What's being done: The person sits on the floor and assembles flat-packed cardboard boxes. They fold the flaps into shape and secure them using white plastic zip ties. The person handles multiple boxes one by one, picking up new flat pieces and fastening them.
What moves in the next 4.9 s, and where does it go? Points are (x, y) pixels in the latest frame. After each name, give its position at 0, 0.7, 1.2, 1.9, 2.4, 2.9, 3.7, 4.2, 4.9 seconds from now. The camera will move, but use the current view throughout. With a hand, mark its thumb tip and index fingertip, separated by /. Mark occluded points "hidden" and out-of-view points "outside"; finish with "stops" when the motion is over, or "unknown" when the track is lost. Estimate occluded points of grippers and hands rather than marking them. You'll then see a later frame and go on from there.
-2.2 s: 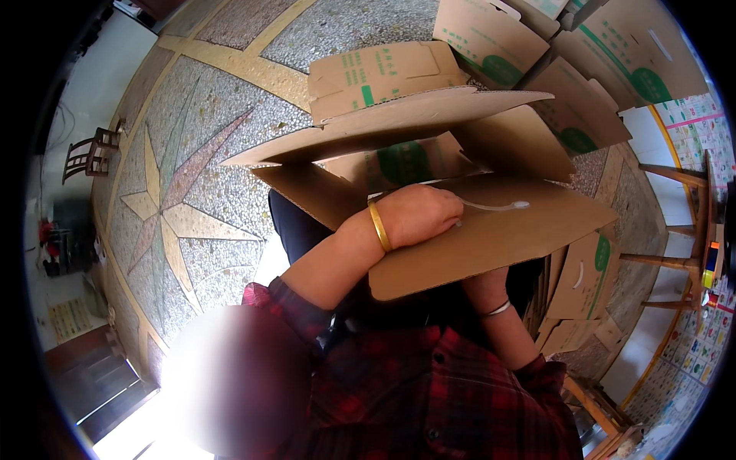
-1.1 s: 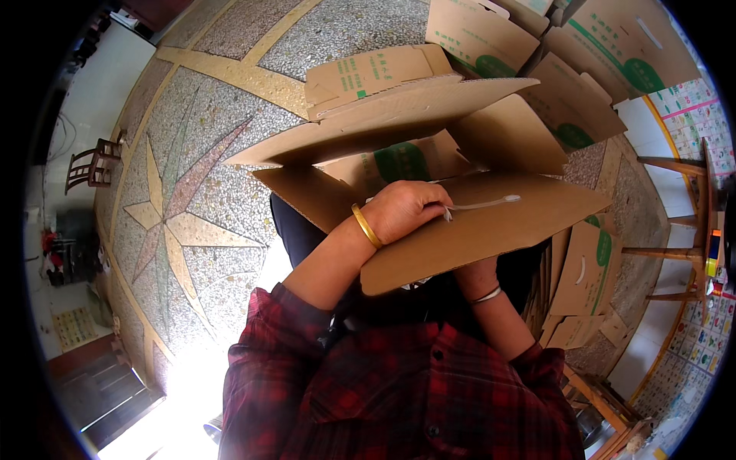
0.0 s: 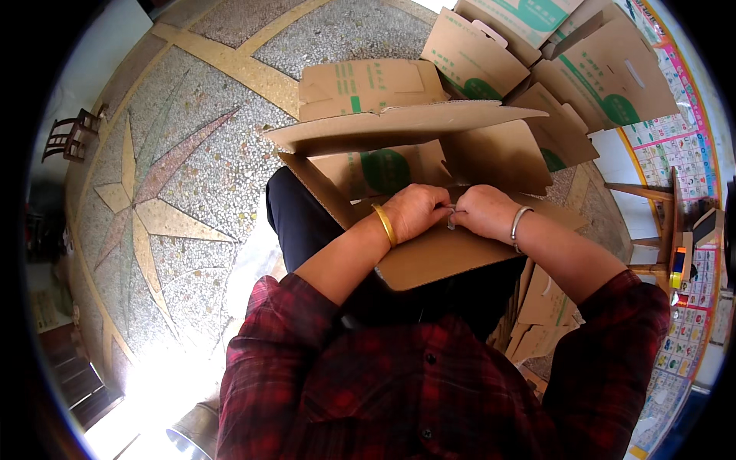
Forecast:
brown cardboard box with green print: (420, 184) (421, 188) (423, 185) (420, 185) (440, 181) (437, 185) (426, 186) (425, 187) (430, 155)
white plastic handle strip: (455, 212) (451, 218) (452, 219) (450, 222) (450, 224) (450, 228) (447, 227) (450, 227) (481, 198)
left hand: (446, 212)/(446, 207) (440, 216)/(450, 213) (444, 220)/(445, 216) (441, 221)/(437, 218) (444, 224)/(444, 222) (443, 224)/(444, 221) (436, 225)/(431, 223) (440, 227)/(435, 225) (430, 205)/(444, 202)
right hand: (454, 219)/(464, 220) (452, 221)/(460, 226) (456, 223)/(463, 222) (468, 223)/(469, 223) (455, 225)/(455, 224) (457, 228)/(459, 228) (459, 230)/(463, 228) (458, 224)/(466, 218) (525, 212)/(521, 203)

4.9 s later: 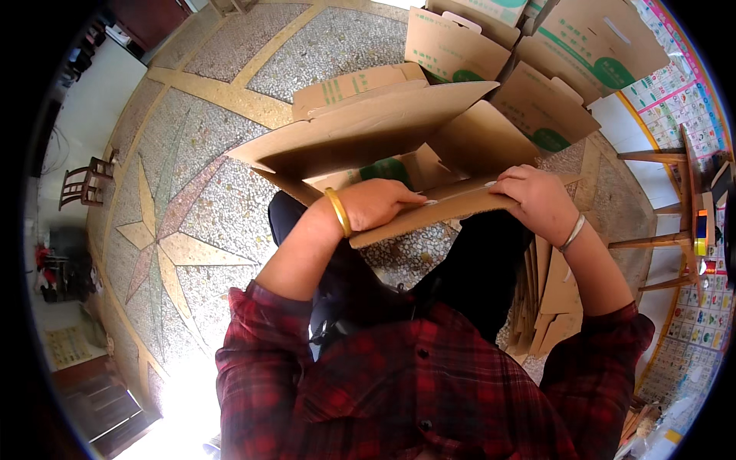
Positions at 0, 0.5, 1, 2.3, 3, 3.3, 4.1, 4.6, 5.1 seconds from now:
brown cardboard box with green print: (391, 161) (387, 150) (389, 170) (618, 255) (572, 269) (585, 264) stops
white plastic handle strip: (458, 193) (450, 198) (456, 189) (609, 282) (566, 276) hidden hidden hidden (568, 280)
brown cardboard box with green print: (359, 87) (359, 87) (359, 87) (359, 87) (359, 87) (359, 87) (354, 126) (351, 109) (379, 74)
left hand: (408, 208)/(423, 203) (379, 131)/(351, 105) (340, 172)/(330, 148) (368, 143)/(379, 138) (350, 153)/(358, 147) (282, 169)/(284, 166) (341, 212)/(329, 213) (314, 181)/(317, 180) (322, 96)/(335, 100)
right hand: (506, 201)/(500, 192) (497, 170)/(490, 129) (469, 157)/(467, 137) (609, 316)/(607, 308) (547, 292)/(541, 295) (567, 215)/(562, 212) (523, 195)/(522, 188) (517, 196)/(517, 187) (496, 192)/(510, 164)

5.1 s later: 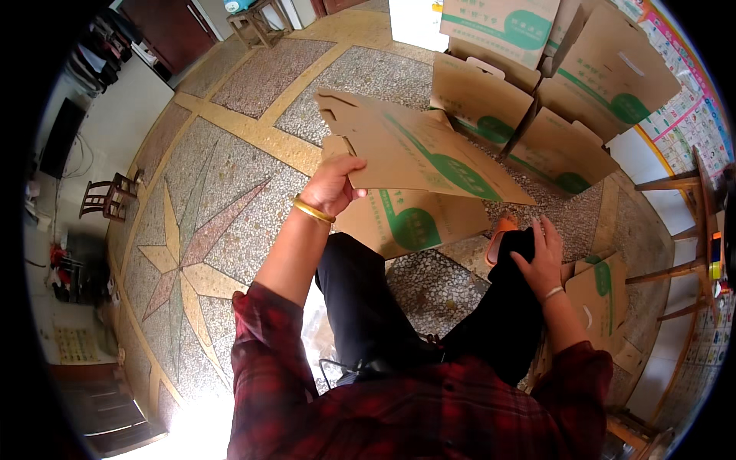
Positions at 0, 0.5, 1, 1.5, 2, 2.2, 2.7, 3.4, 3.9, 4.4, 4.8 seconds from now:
brown cardboard box with green print: (420, 149) (426, 124) (500, 70) (488, 86) (444, 86) (423, 73) (454, 159) (505, 130) (439, 178) (438, 184) (434, 186)
left hand: (358, 159)/(371, 163) (312, 147)/(346, 147) (305, 189)/(311, 182) (312, 196)/(338, 180) (316, 178)/(328, 158) (361, 182)/(368, 159) (462, 195)/(455, 175) (392, 197)/(395, 185) (398, 183)/(375, 152) (406, 174)/(384, 148) (399, 168)/(387, 166)
right hand: (521, 249)/(535, 222) (527, 195)/(528, 185) (623, 195)/(622, 178) (627, 209)/(613, 184) (564, 205)/(547, 191) (516, 221)/(523, 203) (456, 246)/(461, 208) (582, 118)/(569, 103) (482, 166)/(477, 160) (467, 153)/(468, 152) (458, 150)/(466, 151)

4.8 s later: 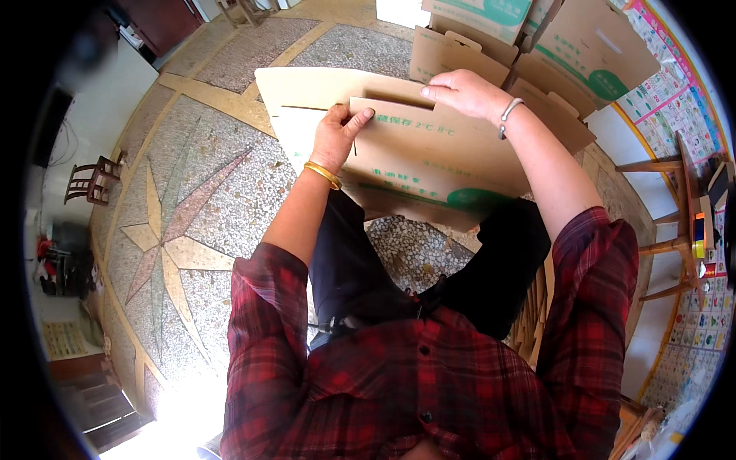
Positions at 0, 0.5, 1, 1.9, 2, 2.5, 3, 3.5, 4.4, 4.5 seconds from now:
brown cardboard box with green print: (408, 147) (405, 143) (460, 57) (388, 121) (382, 128) (383, 130) (391, 145) (370, 126) (319, 118) (319, 119)
left hand: (371, 114)/(360, 116) (358, 127)/(356, 108) (442, 171)/(425, 105) (309, 96)/(312, 87) (302, 97)/(305, 88) (289, 72)/(283, 60) (403, 109)/(383, 99) (333, 65)/(323, 73) (291, 85)/(298, 113) (292, 87)/(299, 112)
right hand: (424, 93)/(433, 99) (429, 99)/(452, 110) (467, 52)/(462, 63) (478, 90)/(474, 59) (476, 94)/(469, 65) (467, 83)/(480, 85) (436, 101)/(453, 108) (476, 69)/(471, 69) (356, 128)/(343, 112) (355, 129)/(343, 112)

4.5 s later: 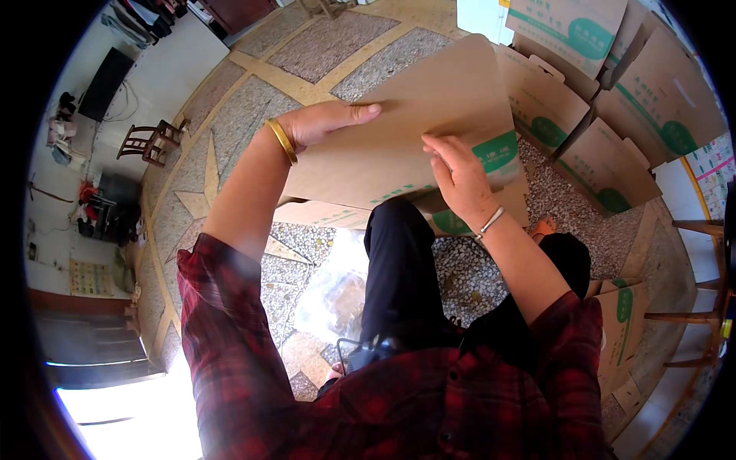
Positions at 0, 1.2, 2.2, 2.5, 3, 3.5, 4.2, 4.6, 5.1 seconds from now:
brown cardboard box with green print: (403, 144) (410, 146) (446, 186) (452, 181) (422, 179) (430, 174) (442, 154) (459, 149) (461, 151)
clear plastic bag of handles: (333, 293) (333, 293) (333, 293) (333, 293) (333, 293) (333, 293) (352, 289) (347, 286) (342, 286)
left hand: (378, 107)/(380, 131) (367, 131)/(363, 148) (450, 212)/(449, 192) (461, 209)/(469, 149) (467, 213)/(478, 150) (306, 184)/(313, 176) (324, 318)/(315, 333) (319, 314)/(320, 310) (333, 309)/(319, 319)
right hand: (438, 160)/(428, 140) (410, 194)/(406, 158) (449, 224)/(458, 193) (468, 230)/(467, 206) (496, 185)/(509, 182) (517, 151)/(527, 147) (546, 143)/(553, 139) (565, 139)/(572, 129) (566, 140)/(575, 132)

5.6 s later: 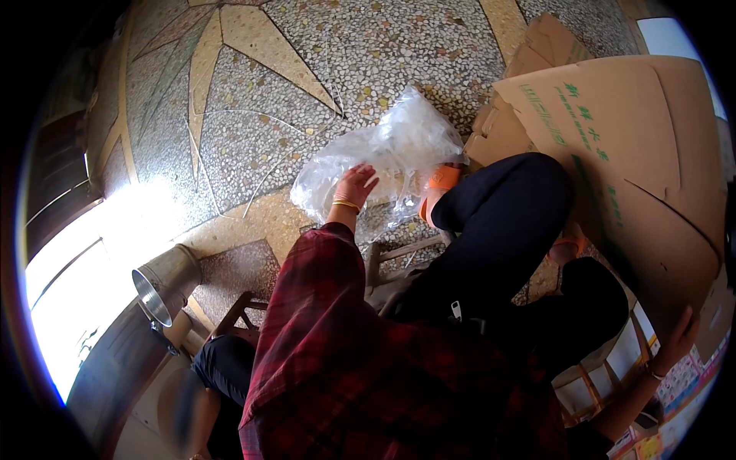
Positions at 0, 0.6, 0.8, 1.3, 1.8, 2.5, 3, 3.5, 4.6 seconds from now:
brown cardboard box with green print: (633, 181) (620, 170) (630, 180) (630, 180) (627, 179) (636, 170) (681, 280) (667, 317) (665, 329)
clear plastic bag of handles: (377, 159) (360, 173) (374, 165) stops
white plastic handle strip: hidden hidden hidden hidden (410, 184) (391, 203) (443, 162) (690, 354) (687, 318)
left hand: (363, 174)/(364, 166) (391, 187)/(392, 181) (394, 184)/(395, 177) (388, 185)/(389, 180) (407, 191)/(411, 188) (383, 212)/(391, 207) (430, 184)/(438, 190) (681, 354)/(676, 354) (683, 329)/(677, 334)
right hand: (689, 310)/(690, 306) (688, 309)/(688, 304) (689, 315)/(689, 311) (688, 313)/(690, 309) (690, 315)/(692, 310) (678, 311)/(683, 306) (674, 319)/(675, 320) (655, 331)/(666, 329) (699, 312)/(694, 302)

